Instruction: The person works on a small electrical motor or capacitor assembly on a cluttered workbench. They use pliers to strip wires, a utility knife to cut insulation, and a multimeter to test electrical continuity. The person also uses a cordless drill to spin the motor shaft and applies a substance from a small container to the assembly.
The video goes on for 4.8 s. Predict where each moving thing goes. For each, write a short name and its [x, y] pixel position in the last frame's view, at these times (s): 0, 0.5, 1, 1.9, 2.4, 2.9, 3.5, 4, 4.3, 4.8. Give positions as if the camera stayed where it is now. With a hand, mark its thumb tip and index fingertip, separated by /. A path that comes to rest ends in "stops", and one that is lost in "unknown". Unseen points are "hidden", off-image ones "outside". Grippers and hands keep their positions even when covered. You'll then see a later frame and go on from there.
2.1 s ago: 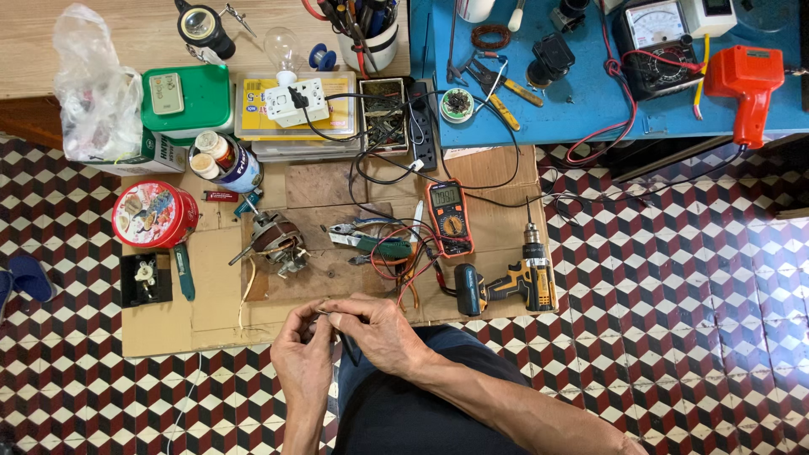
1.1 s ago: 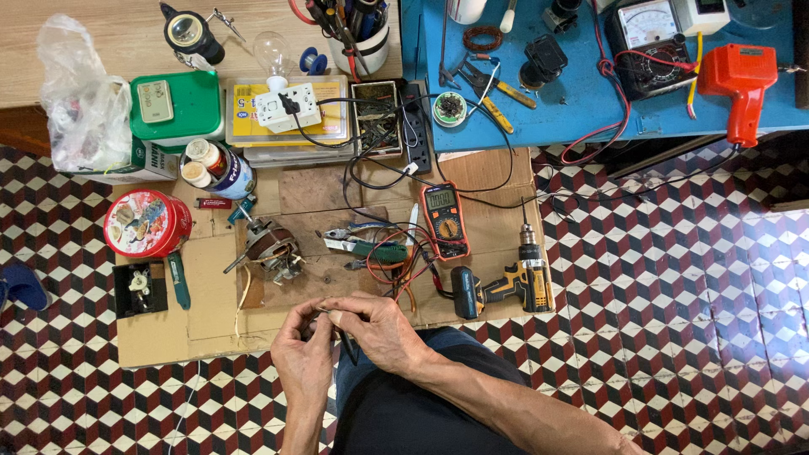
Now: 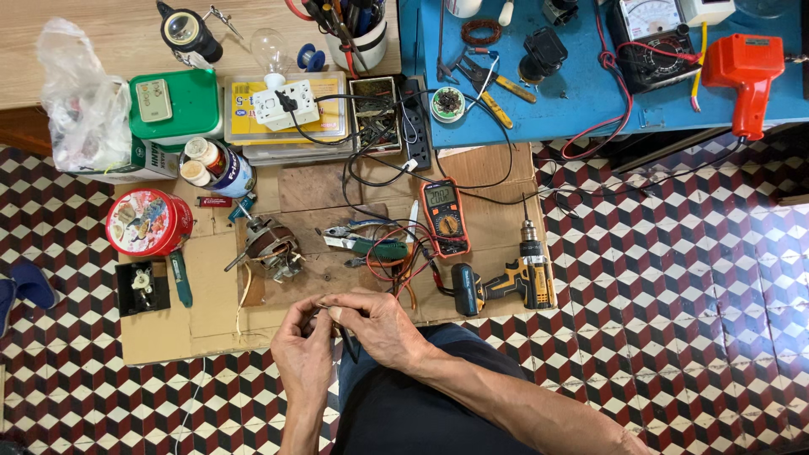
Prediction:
small black capacitor with leads: [307, 325] [307, 326] [307, 327] [314, 292] [315, 288] [300, 288] [302, 287] [301, 284] stops
red multimeter probe: hidden hidden hidden [414, 273] [427, 259] stops
left hand: [327, 311]/[327, 299] [327, 313]/[326, 300] [328, 312]/[326, 300] [284, 272]/[300, 264] [294, 277]/[307, 263] [274, 303]/[295, 283] [275, 299]/[298, 277] stops
right hand: [336, 313]/[324, 304] [335, 315]/[323, 307] [336, 314]/[325, 306] [395, 249]/[414, 225] [317, 315]/[311, 271] [302, 312]/[306, 281] [299, 311]/[312, 278] stops

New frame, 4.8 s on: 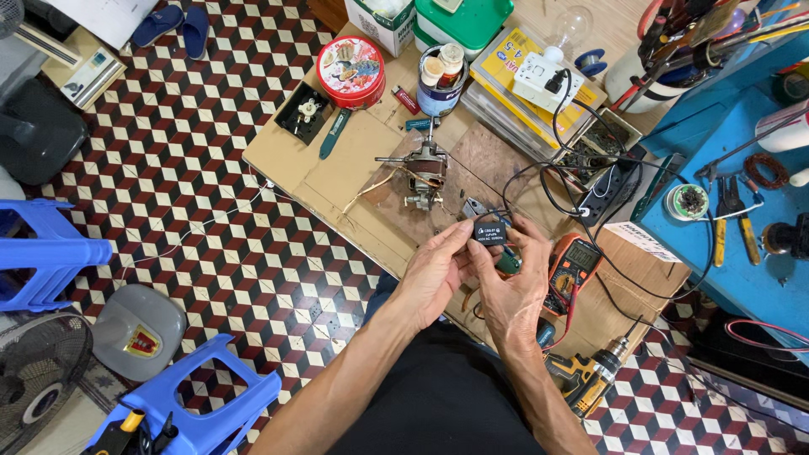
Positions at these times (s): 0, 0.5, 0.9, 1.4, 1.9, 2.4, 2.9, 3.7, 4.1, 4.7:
small black capacitor with leads: [489, 230] [488, 232] [487, 234] [488, 235] [488, 236] [486, 238] [492, 243] [489, 253] stops
left hand: [463, 224]/[486, 220] [463, 224]/[484, 224] [460, 227]/[483, 222] [462, 227]/[485, 224] [463, 228]/[484, 225] [460, 230]/[481, 229] [468, 240]/[491, 233] [464, 241]/[489, 242] stops
right hand: [473, 246]/[506, 231] [471, 247]/[504, 233] [471, 248]/[503, 231] [472, 250]/[505, 233] [473, 250]/[504, 232] [472, 251]/[504, 232] [488, 249]/[503, 237] [516, 247]/[500, 251] stops

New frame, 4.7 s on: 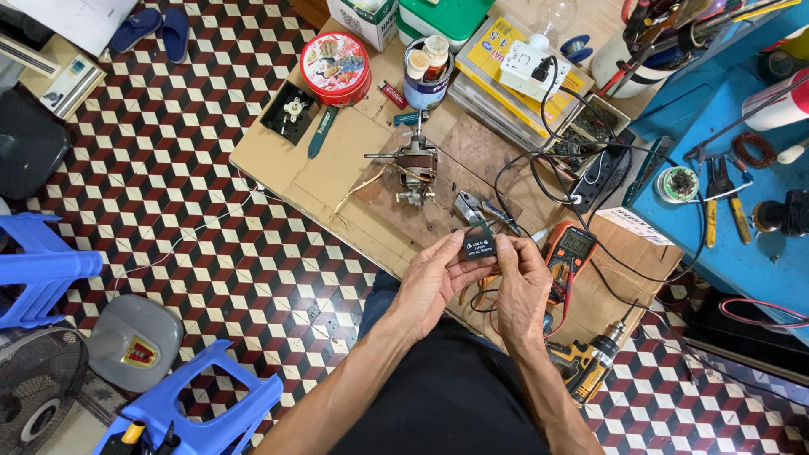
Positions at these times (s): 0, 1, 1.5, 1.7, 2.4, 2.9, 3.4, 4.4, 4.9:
small black capacitor with leads: [478, 244] [449, 260] [452, 271] [449, 269] [477, 264] [467, 263] [473, 265] [464, 241] [466, 241]
red multimeter probe: [568, 289] [568, 289] [560, 279] [558, 276] [548, 276] [526, 288] [511, 282] [513, 273] [516, 281]
black multimeter probe: hidden hidden hidden hidden [538, 255] [506, 262] [496, 260] [485, 266] [488, 279]
left hand: [454, 233]/[479, 233] [445, 247]/[451, 248] [449, 252]/[455, 253] [457, 244]/[458, 246] [494, 241]/[495, 228] [488, 236]/[489, 232] [492, 239]/[485, 227] [499, 237]/[497, 215] [502, 238]/[499, 215]
right hand: [504, 241]/[493, 243] [467, 270]/[465, 254] [561, 285]/[574, 284] [546, 278]/[556, 275] [530, 282]/[522, 281] [505, 283]/[504, 296] [493, 280]/[489, 294] [508, 264]/[499, 240] [512, 261]/[500, 241]

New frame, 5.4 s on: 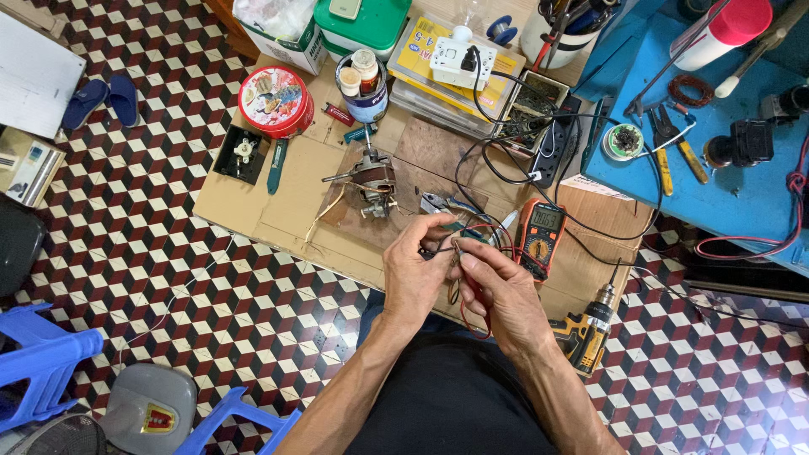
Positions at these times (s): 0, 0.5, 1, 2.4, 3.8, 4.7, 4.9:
left hand: [458, 239]/[449, 217] [455, 234]/[450, 217] [445, 248]/[447, 228] [439, 261]/[441, 238] stops
right hand: [469, 260]/[457, 243] [470, 264]/[456, 244] [461, 267]/[448, 252] stops

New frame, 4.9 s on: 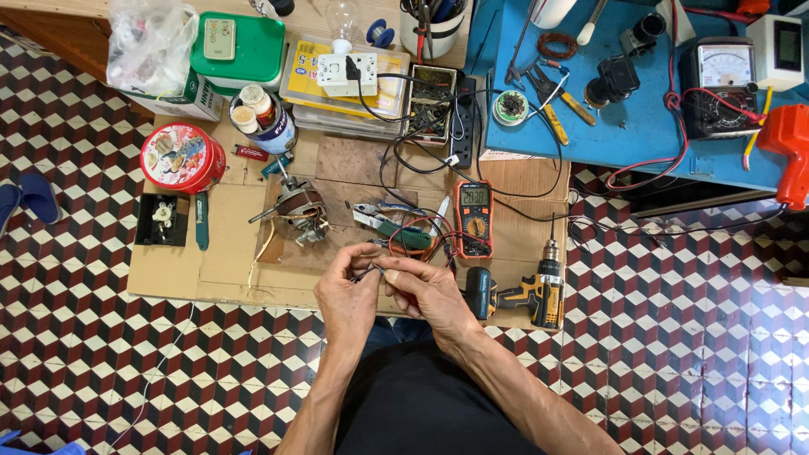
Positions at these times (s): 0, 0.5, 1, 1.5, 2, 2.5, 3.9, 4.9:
small black capacitor with leads: [355, 276] [354, 276] [354, 276] [354, 276] [354, 275] hidden [268, 249] [344, 193]
red multimeter probe: [394, 283] [393, 283] [393, 283] [393, 283] [394, 282] [430, 272] [468, 239] [468, 239]
left hand: [376, 268]/[373, 247] [375, 268]/[374, 247] [374, 268]/[373, 248] [375, 268]/[374, 248] [375, 268]/[373, 247] [378, 261]/[373, 254] [250, 247]/[276, 241] [324, 224]/[322, 172]
right hand: [392, 274]/[378, 263] [392, 274]/[377, 266] [391, 274]/[377, 266] [392, 273]/[378, 265] [392, 273]/[379, 264] [418, 281]/[425, 271] [313, 225]/[291, 229] [335, 197]/[349, 186]

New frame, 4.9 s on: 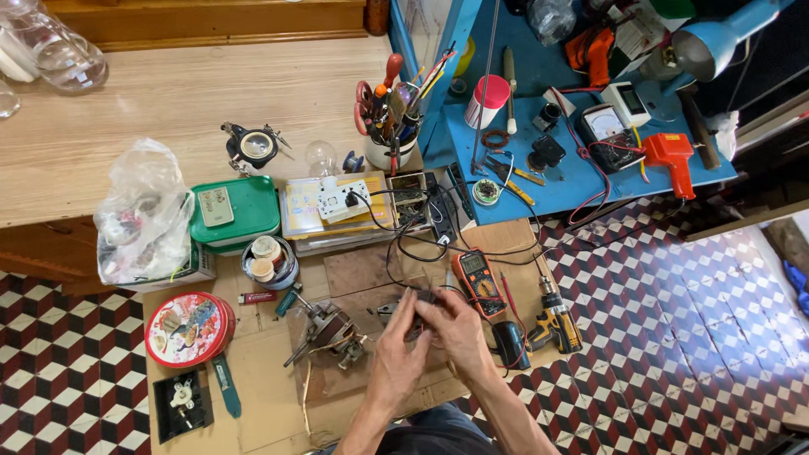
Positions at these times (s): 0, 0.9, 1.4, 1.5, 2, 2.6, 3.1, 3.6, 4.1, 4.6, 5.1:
small black capacitor with leads: [425, 300] [539, 200] stops
small metal fan motor: [332, 334] [332, 334] [332, 334] [332, 334] [362, 342] [364, 355] [351, 340] [356, 338] [358, 346] [348, 350] [353, 345]
left hand: [431, 330]/[409, 289] [334, 399]/[322, 391] [334, 388]/[324, 375] [333, 384]/[325, 374] [368, 347]/[331, 324] [366, 329]/[345, 336] [316, 326]/[350, 316] [315, 330]/[349, 315] [311, 335]/[348, 316] [299, 336]/[344, 319] [308, 339]/[344, 319]
right hand: [426, 305]/[424, 293] [548, 216]/[557, 202] [406, 355]/[404, 337] [398, 360]/[397, 336] [420, 355]/[424, 343] [389, 385]/[382, 367] [409, 356]/[406, 335] [400, 385]/[402, 359] [389, 392]/[394, 361] [377, 405]/[384, 372] [368, 409]/[386, 358]

